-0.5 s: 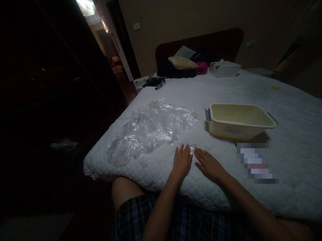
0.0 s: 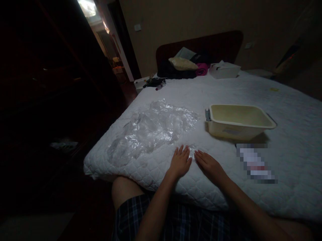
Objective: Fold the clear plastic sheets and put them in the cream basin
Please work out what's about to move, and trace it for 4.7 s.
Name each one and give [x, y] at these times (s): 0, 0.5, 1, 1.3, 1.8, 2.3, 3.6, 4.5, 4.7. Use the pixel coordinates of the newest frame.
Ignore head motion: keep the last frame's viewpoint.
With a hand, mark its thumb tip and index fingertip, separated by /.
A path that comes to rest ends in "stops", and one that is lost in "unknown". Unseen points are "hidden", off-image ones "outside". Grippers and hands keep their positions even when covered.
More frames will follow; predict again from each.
clear plastic sheet: [193, 153] [191, 155] [188, 151] [190, 152] [193, 152] [231, 113] [216, 128] hidden hidden
left hand: [191, 159]/[191, 150] [189, 158]/[189, 151] [185, 153]/[186, 153] [185, 153]/[186, 154] [190, 152]/[191, 156] [199, 133]/[200, 134] [196, 134]/[199, 135] [191, 143]/[194, 143] [184, 150]/[187, 149]
right hand: [199, 162]/[194, 155] [199, 156]/[195, 154] [194, 148]/[193, 146] [195, 146]/[193, 147] [199, 143]/[198, 145] [236, 106]/[236, 109] [213, 125]/[210, 123] [200, 116]/[198, 114] [195, 127]/[193, 125]

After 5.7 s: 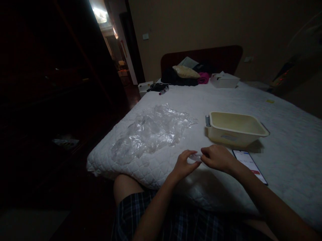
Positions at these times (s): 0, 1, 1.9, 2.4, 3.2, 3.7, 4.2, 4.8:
clear plastic sheet: [196, 158] [196, 164] [209, 175] [204, 169] [202, 170] [198, 163] [198, 159] [196, 159]
left hand: [199, 162]/[196, 152] [183, 153]/[184, 160] [191, 167]/[192, 160] [186, 158]/[187, 159] [186, 154]/[184, 160] [183, 157]/[181, 162] [184, 152]/[188, 148] [184, 152]/[187, 148]
right hand: [203, 155]/[206, 159] [208, 154]/[206, 155] [212, 157]/[212, 158] [214, 148]/[212, 150] [210, 140]/[210, 143] [201, 142]/[202, 145] [201, 141]/[202, 145] [193, 149]/[192, 140]

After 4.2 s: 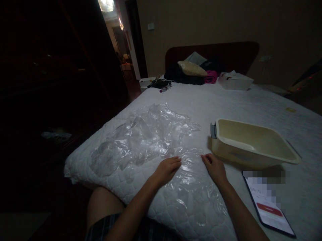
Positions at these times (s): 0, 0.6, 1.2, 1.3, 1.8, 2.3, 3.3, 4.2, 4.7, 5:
left hand: [180, 169]/[185, 165] [179, 169]/[184, 164] [177, 167]/[181, 163] [174, 169]/[178, 164] [172, 184]/[176, 183] [167, 178]/[171, 177] [168, 185]/[172, 184] [170, 185]/[173, 182] [170, 182]/[172, 177] [172, 183]/[173, 177]
right hand: [203, 156]/[204, 160] [192, 166]/[191, 153] [211, 171]/[211, 157] [211, 171]/[211, 157] [213, 165]/[212, 155] [174, 193]/[169, 190] [176, 190]/[174, 188] [177, 184]/[178, 182] [181, 179]/[180, 177] [183, 178]/[182, 173]

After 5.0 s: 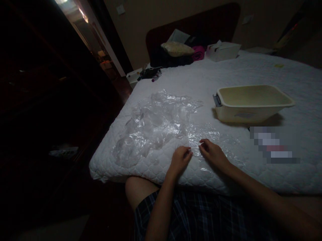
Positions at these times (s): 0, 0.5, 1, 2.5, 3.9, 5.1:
left hand: [192, 154]/[192, 149] [193, 155]/[194, 153] [193, 155]/[194, 152] [198, 163]/[201, 160] stops
right hand: [201, 146]/[198, 143] [201, 148]/[198, 149] [198, 147]/[196, 148] [211, 165]/[203, 161] [204, 151]/[205, 153] [203, 151]/[200, 152]

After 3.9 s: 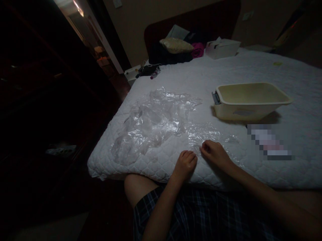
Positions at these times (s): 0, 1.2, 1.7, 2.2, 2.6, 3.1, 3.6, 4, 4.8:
left hand: [197, 161]/[198, 158] [197, 163]/[199, 159] [197, 162]/[199, 159] [197, 162]/[198, 159] [197, 162]/[199, 158] [206, 166]/[209, 159] stops
right hand: [202, 148]/[203, 150] [201, 148]/[198, 149] [196, 146]/[193, 148] [199, 137]/[198, 141] [220, 155]/[212, 151] [230, 168]/[218, 164] [228, 163]/[218, 159] [225, 164]/[218, 161] [219, 154]/[215, 151]

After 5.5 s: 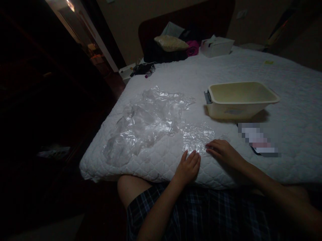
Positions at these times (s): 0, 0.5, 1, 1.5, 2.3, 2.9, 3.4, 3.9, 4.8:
left hand: [198, 165]/[200, 158] [199, 166]/[203, 158] [199, 166]/[202, 159] [199, 165]/[203, 158] [212, 168]/[213, 157] stops
right hand: [208, 150]/[205, 148] [206, 149]/[203, 144] [203, 147]/[199, 147] [209, 142]/[205, 140] [228, 152]/[222, 149] [224, 148]/[217, 146] [213, 145]/[208, 142] [206, 145]/[205, 144] [202, 144]/[202, 143]

